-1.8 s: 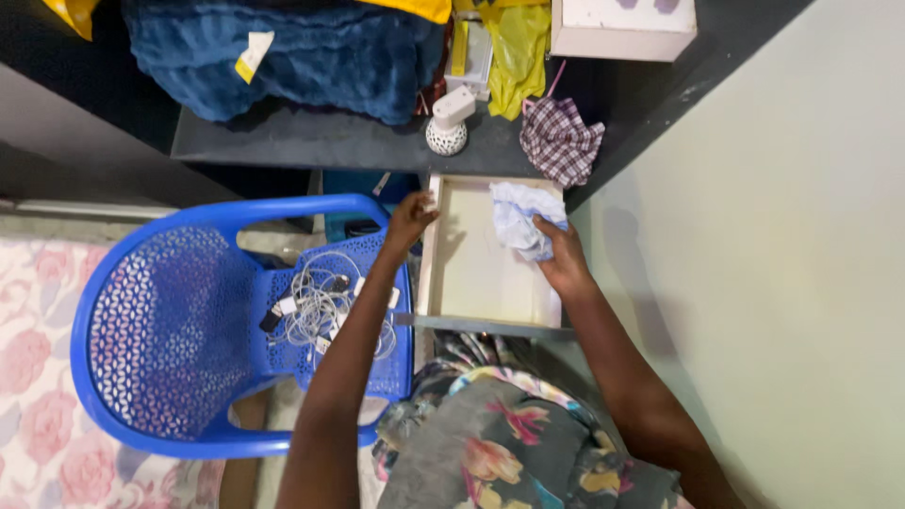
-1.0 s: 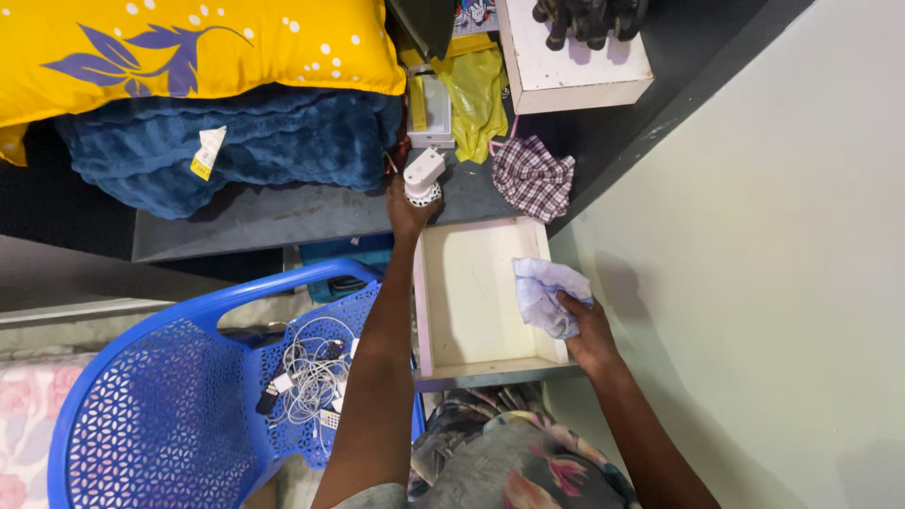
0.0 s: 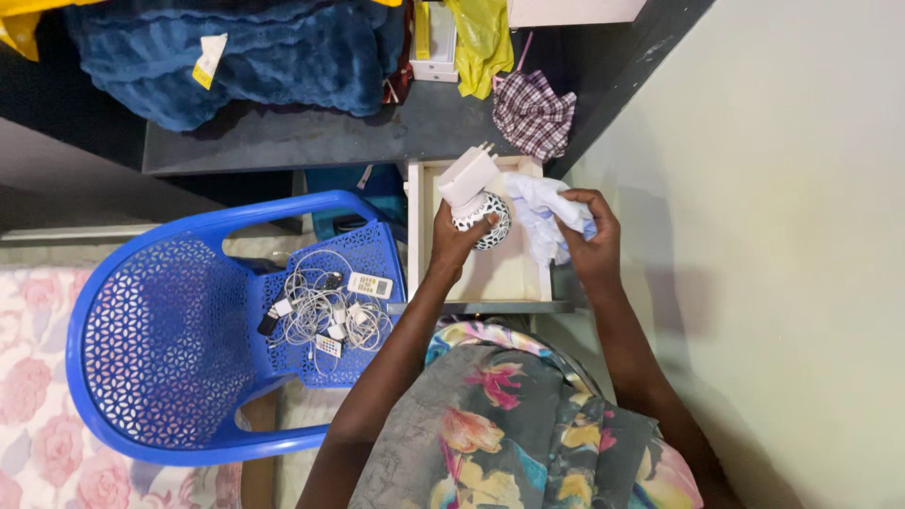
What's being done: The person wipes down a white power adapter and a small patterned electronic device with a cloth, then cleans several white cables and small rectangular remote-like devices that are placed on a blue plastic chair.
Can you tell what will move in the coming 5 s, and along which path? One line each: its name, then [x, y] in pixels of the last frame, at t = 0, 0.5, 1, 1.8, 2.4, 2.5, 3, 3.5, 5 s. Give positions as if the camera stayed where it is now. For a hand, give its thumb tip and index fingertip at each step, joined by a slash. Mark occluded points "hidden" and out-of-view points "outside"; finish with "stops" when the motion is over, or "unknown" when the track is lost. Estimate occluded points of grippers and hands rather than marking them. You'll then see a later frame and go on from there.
white plug-in device with patterned globe: [475, 201] [476, 225] [475, 220] [477, 219] [478, 224] [482, 221] [466, 211] [464, 212] [454, 206]
pale blue cloth: [546, 213] [501, 193] [499, 203] [497, 206] [503, 204] [520, 196] [480, 216] [483, 216] [496, 230]
left hand: [491, 217]/[472, 192] [458, 202]/[474, 189] [476, 211]/[475, 194] [494, 230]/[474, 194] [489, 218]/[480, 198] [481, 210]/[480, 198] [453, 200]/[467, 191] [450, 200]/[466, 190] [430, 199]/[447, 184]
right hand: [556, 217]/[562, 198] [512, 227]/[490, 186] [508, 233]/[489, 202] [510, 239]/[484, 199] [514, 229]/[486, 190] [520, 217]/[503, 178] [497, 248]/[463, 214] [492, 239]/[469, 211] [494, 244]/[479, 214]

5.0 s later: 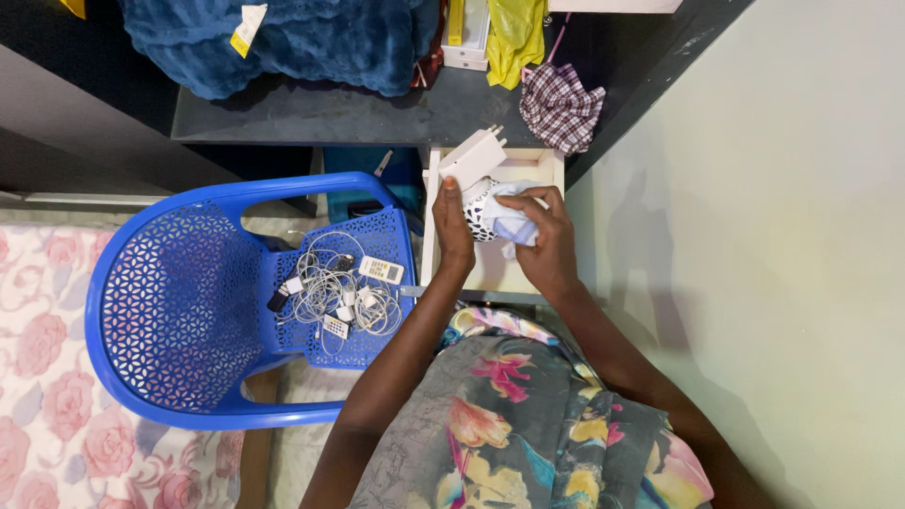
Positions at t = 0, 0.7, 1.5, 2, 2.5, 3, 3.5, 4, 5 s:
white plug-in device with patterned globe: [478, 187] [501, 198] [514, 215] [517, 212] [518, 212] [508, 195] [505, 195] [508, 202] [502, 185]
pale blue cloth: [516, 216] [507, 208] [537, 189] [545, 182] [545, 181] [524, 208] [521, 187] [535, 170] [543, 205]
left hand: [450, 182]/[468, 169] [481, 191]/[497, 191] [527, 217]/[508, 195] [532, 213]/[513, 197] [506, 191]/[509, 192] [477, 181]/[500, 185] [473, 176]/[497, 181] [478, 179]/[502, 181] [463, 167]/[488, 165]
right hand: [513, 230]/[500, 198] [513, 217]/[500, 188] [541, 197]/[525, 162] [551, 195]/[533, 161] [550, 192]/[536, 153] [512, 223]/[499, 208] [516, 198]/[502, 179] [527, 180]/[513, 164] [534, 199]/[527, 180]

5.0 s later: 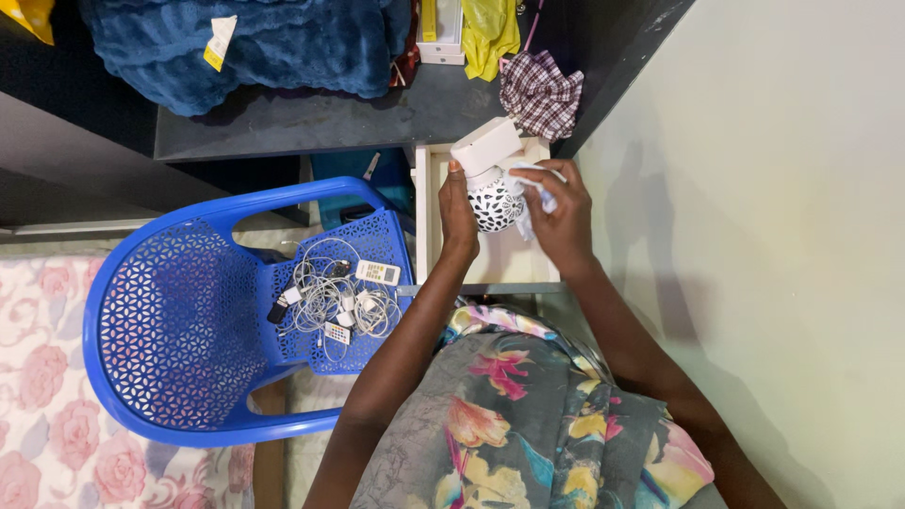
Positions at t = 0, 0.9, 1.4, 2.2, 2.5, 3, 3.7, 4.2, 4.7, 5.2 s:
white plug-in device with patterned globe: [491, 180] [488, 179] [478, 172] [508, 195] [502, 193] [489, 182] [511, 169] [483, 176] [491, 184] [486, 177]
pale blue cloth: [532, 197] [531, 208] [518, 212] [548, 167] [525, 187] [526, 220] [548, 197] [521, 202] [533, 196] [525, 202]
left hand: [450, 164]/[476, 160] [446, 166]/[474, 158] [440, 164]/[466, 156] [490, 182]/[497, 182] [476, 179]/[490, 176] [461, 173]/[477, 156] [503, 174]/[493, 154] [476, 173]/[478, 160] [485, 176]/[483, 166] [477, 169]/[477, 163]
right hand: [522, 191]/[514, 173] [529, 188]/[521, 172] [509, 208]/[501, 191] [535, 167]/[533, 147] [516, 190]/[510, 171] [546, 182]/[522, 171] [539, 188]/[555, 169] [507, 202]/[498, 185] [517, 180]/[522, 167] [511, 196]/[513, 184]

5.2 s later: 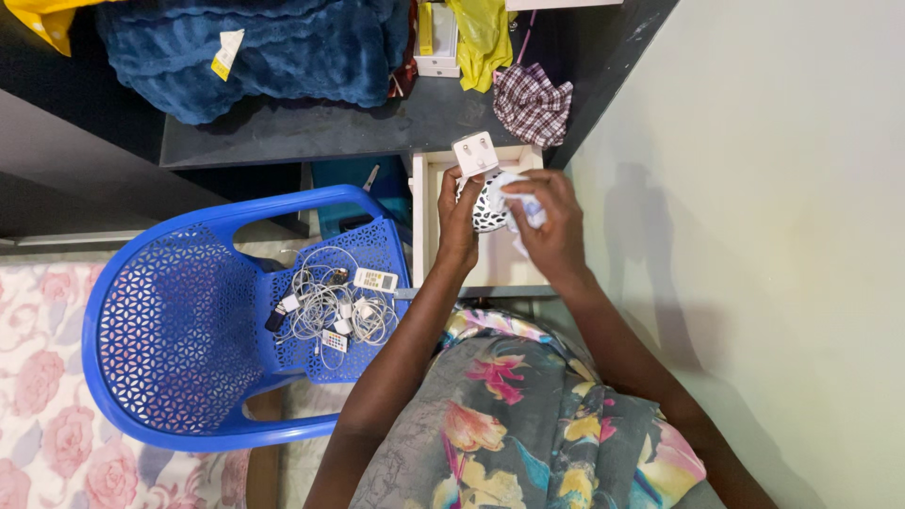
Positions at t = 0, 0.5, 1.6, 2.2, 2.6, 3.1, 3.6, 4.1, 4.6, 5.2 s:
white plug-in device with patterned globe: [484, 185] [486, 184] [470, 173] [474, 179] [486, 186] [497, 196] [496, 183] [493, 192] [501, 197] [509, 206]
pale blue cloth: [522, 209] [527, 222] [498, 226] [517, 247] [501, 217] [536, 221] [539, 217] [533, 196] [545, 196] [511, 174]
left hand: [475, 177]/[475, 172] [469, 175]/[476, 171] [446, 165]/[478, 164] [451, 169]/[467, 160] [476, 185]/[480, 168] [486, 192]/[493, 173] [473, 173]/[488, 169] [499, 195]/[488, 169] [504, 199]/[498, 174] [521, 213]/[513, 187]
right hand: [508, 203]/[510, 192] [533, 186]/[529, 176] [493, 230]/[495, 218] [505, 236]/[504, 222] [496, 223]/[493, 208] [533, 187]/[528, 175] [546, 185]/[544, 174] [520, 186]/[520, 172] [528, 183]/[529, 167] [507, 187]/[497, 170]

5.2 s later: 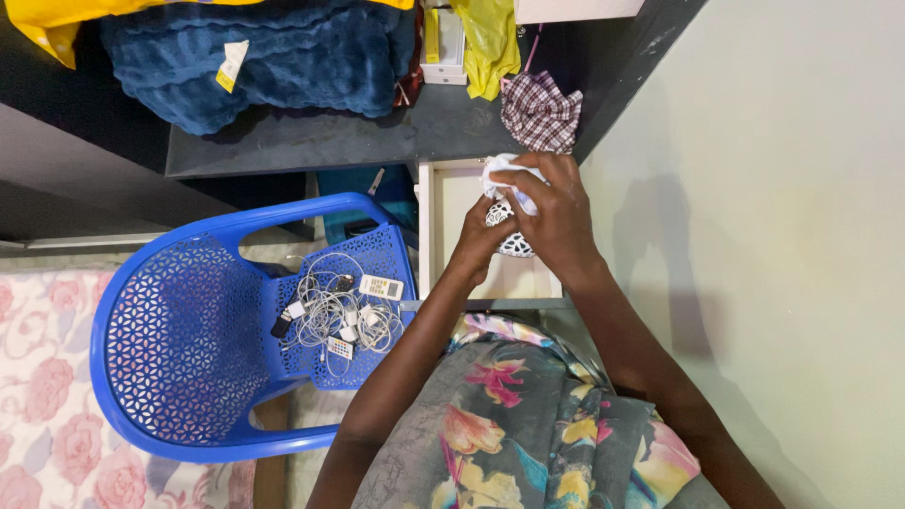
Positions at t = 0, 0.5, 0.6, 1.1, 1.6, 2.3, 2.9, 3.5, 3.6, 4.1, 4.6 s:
white plug-in device with patterned globe: [509, 211] [502, 203] [501, 200] [501, 199] [499, 195] [487, 183] [482, 181] [502, 199] stops
pale blue cloth: [509, 180] [544, 216] [552, 229] [537, 214] [548, 223] [537, 224] [528, 229] [553, 211] [553, 211] [537, 212] [535, 245]
left hand: [521, 218]/[513, 192] [510, 212]/[503, 185] [509, 208]/[501, 182] [511, 210]/[504, 180] [504, 200]/[498, 175] [486, 186]/[479, 162] [479, 183]/[474, 159] [486, 190]/[494, 176] stops
right hand: [506, 192]/[496, 175] [531, 207]/[527, 192] [542, 200]/[539, 190] [525, 212]/[521, 197] [541, 196]/[535, 187] [530, 223]/[527, 206] [516, 227]/[516, 209] [542, 201]/[536, 182] [542, 198]/[535, 181] [525, 208]/[515, 190] [545, 207]/[535, 195]

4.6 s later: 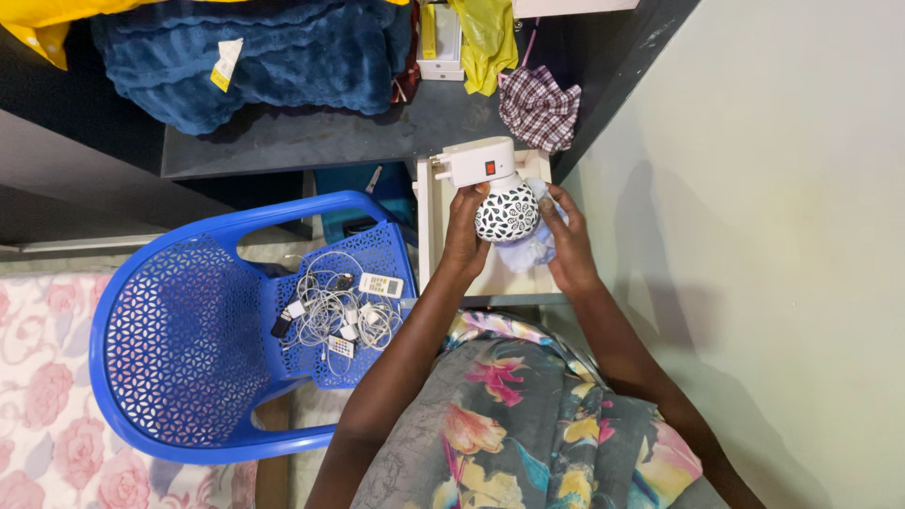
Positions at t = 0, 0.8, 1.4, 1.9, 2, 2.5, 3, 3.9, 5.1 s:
white plug-in device with patterned globe: [499, 192] [502, 189] [493, 185] [500, 198] [502, 199] [495, 194] [491, 191] [480, 186] [483, 184]
pale blue cloth: [533, 240] [543, 232] [522, 222] [550, 197] [551, 203] [512, 212] [545, 221] [534, 232] [538, 223]
left hand: [484, 187]/[492, 175] [502, 185]/[496, 165] [476, 172]/[489, 160] [479, 181]/[495, 172] [482, 179]/[498, 172] [480, 181]/[491, 175] [469, 173]/[486, 162] [453, 169]/[472, 159] [455, 168]/[476, 158]
right hand: [543, 202]/[533, 189] [549, 208]/[553, 190] [511, 230]/[508, 216] [534, 187]/[532, 172] [537, 186]/[535, 171] [500, 216]/[500, 201] [527, 201]/[530, 188] [525, 209]/[528, 200] [528, 214]/[529, 203]

